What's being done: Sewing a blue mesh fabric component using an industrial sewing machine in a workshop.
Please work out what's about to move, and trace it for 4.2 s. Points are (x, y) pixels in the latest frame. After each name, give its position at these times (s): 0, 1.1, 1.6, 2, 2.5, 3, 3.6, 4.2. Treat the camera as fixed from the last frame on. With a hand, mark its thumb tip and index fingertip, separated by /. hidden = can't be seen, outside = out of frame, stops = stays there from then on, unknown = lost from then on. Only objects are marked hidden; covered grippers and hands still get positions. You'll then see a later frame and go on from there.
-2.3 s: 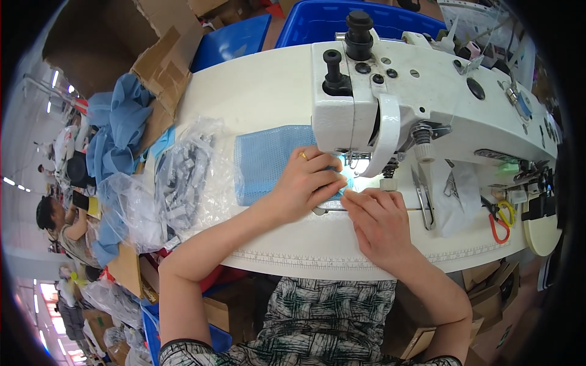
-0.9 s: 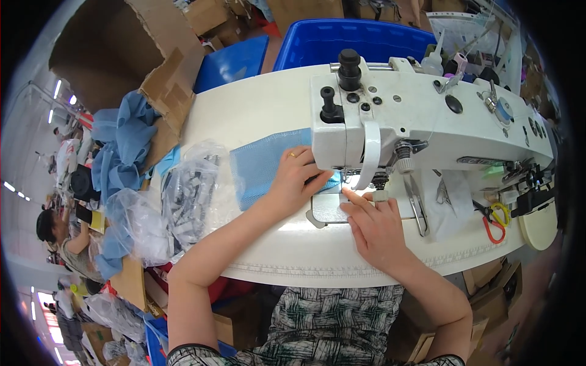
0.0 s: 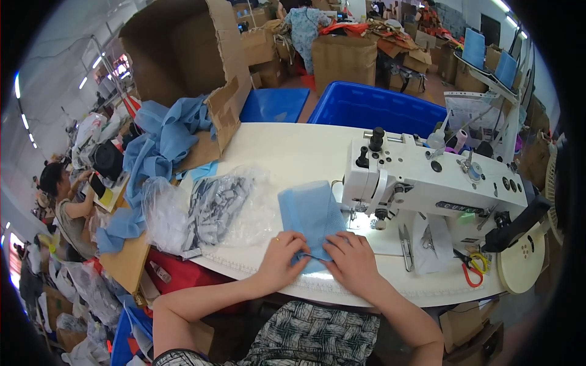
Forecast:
blue mesh fabric pouch: (310, 218) (300, 252) (300, 261) (315, 254) (306, 272) (315, 287) (313, 275) (304, 278)
left hand: (303, 257)/(305, 252) (291, 192)/(292, 206) (304, 206)/(304, 210) (299, 230)/(311, 218) (316, 231)/(325, 225) (332, 266)/(338, 243) (329, 236)/(333, 235) (303, 234)/(314, 224)
right hand: (329, 262)/(326, 246) (334, 222)/(331, 237) (323, 247)/(323, 247) (339, 237)/(341, 231) (333, 259)/(331, 244) (352, 234)/(356, 238) (358, 235)/(354, 241) (336, 269)/(342, 236)

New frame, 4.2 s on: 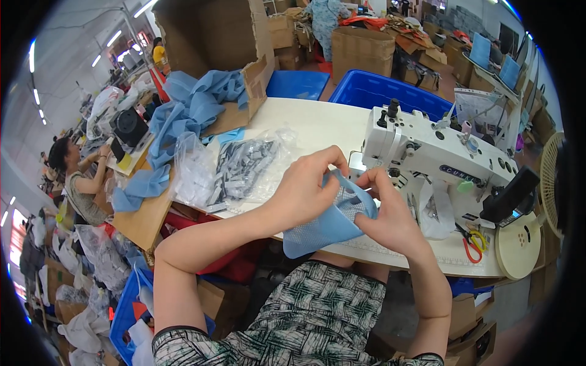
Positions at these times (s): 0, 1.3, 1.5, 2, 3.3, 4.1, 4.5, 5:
blue mesh fabric pouch: (330, 221) (332, 237) (331, 236) (331, 238) (337, 248) (336, 251) (333, 252) (318, 237)
left hand: (332, 179)/(341, 172) (353, 196)/(351, 193) (351, 199)/(354, 194) (351, 207)/(357, 202) (359, 202)/(352, 216) (363, 220)/(355, 223) (330, 218)/(337, 205) (322, 198)/(327, 190)
right hand: (357, 214)/(363, 185) (366, 199)/(369, 193) (368, 203)/(369, 199) (373, 211)/(368, 204) (368, 233)/(369, 226) (366, 254)/(366, 237) (348, 239)/(349, 225) (332, 204)/(339, 203)

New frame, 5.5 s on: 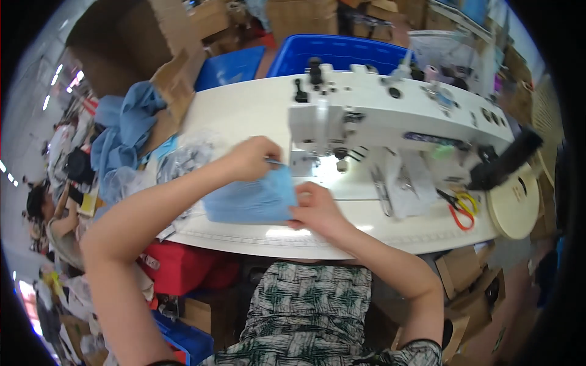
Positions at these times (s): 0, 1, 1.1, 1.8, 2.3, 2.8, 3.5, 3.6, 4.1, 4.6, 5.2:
blue mesh fabric pouch: (252, 196) (267, 197) (269, 201) (275, 212) (281, 201) (279, 197) (279, 196) (279, 197) (276, 197) stops
left hand: (273, 168)/(276, 165) (314, 213)/(321, 201) (315, 207)/(314, 197) (288, 197)/(305, 179) (308, 171)/(310, 166) (305, 175)/(304, 174) (314, 177)/(310, 174) (312, 182)/(308, 180) (303, 191)/(312, 184) (312, 172)/(314, 166) (311, 171)/(313, 166)
right hand: (285, 208)/(290, 198) (325, 214)/(316, 195) (324, 212)/(316, 194) (324, 211)/(314, 196) (336, 196)/(321, 178) (334, 198)/(323, 183) (333, 201)/(326, 187) (335, 196)/(332, 185) (315, 188)/(317, 175) (320, 186)/(326, 174) (319, 192)/(317, 183)

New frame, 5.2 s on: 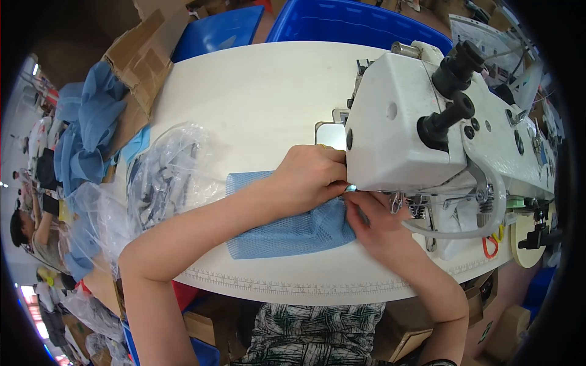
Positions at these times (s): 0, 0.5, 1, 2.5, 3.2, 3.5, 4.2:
blue mesh fabric pouch: (289, 222) (290, 227) (293, 231) (300, 202) (289, 194) (291, 194) (295, 192)
left hand: (342, 187)/(344, 179) (344, 187)/(342, 176) (342, 196)/(350, 180) (331, 200)/(343, 189) (346, 226)/(344, 211) (357, 239)/(354, 229) (368, 223)/(360, 218)
right hand: (349, 214)/(348, 201) (362, 222)/(350, 204) (362, 231)/(358, 213) (364, 224)/(364, 204) (362, 214)/(359, 201) (369, 222)/(361, 210) (370, 206)/(381, 201)

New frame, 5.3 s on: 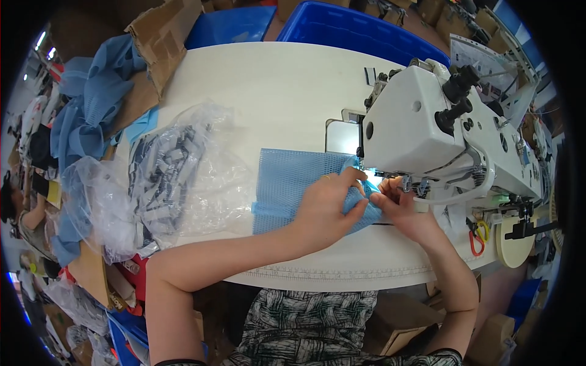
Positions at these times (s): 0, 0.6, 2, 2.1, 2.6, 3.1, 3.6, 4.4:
blue mesh fabric pouch: (307, 191) (302, 188) (302, 237) (302, 237) (300, 235) (297, 235) (294, 233) (286, 229)
left hand: (362, 201)/(362, 175) (355, 190)/(360, 180) (325, 184)/(335, 175) (330, 184)/(342, 177) (338, 193)/(342, 185) (337, 201)/(343, 191) (338, 196)/(340, 190) (330, 195)/(334, 189)
right hand: (374, 193)/(382, 197) (369, 203)/(374, 199) (359, 212)/(348, 200) (358, 209)/(348, 197) (357, 205)/(355, 191) (352, 207)/(354, 201) (352, 204)/(354, 197) (340, 223)/(339, 209)

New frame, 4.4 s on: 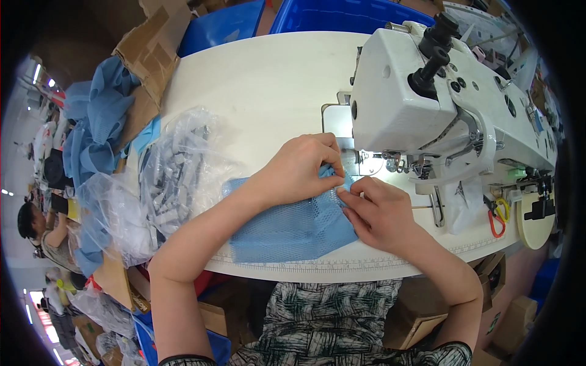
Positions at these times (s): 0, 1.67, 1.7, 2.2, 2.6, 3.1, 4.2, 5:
blue mesh fabric pouch: (291, 221) (304, 199) (304, 199) (305, 194) (305, 188) (304, 189) (310, 179) (310, 184)
left hand: (335, 182)/(338, 175) (345, 148)/(351, 129) (345, 147)/(353, 129) (334, 145)/(338, 132) (328, 191)/(357, 177) (324, 194)/(352, 169) (330, 187)/(356, 175) (331, 189)/(360, 173)
right hand: (348, 210)/(344, 196) (365, 198)/(357, 178) (365, 198)/(357, 177) (366, 194)/(366, 174) (365, 194)/(365, 174) (365, 196)/(367, 181) (372, 194)/(372, 180) (377, 192)/(375, 181)

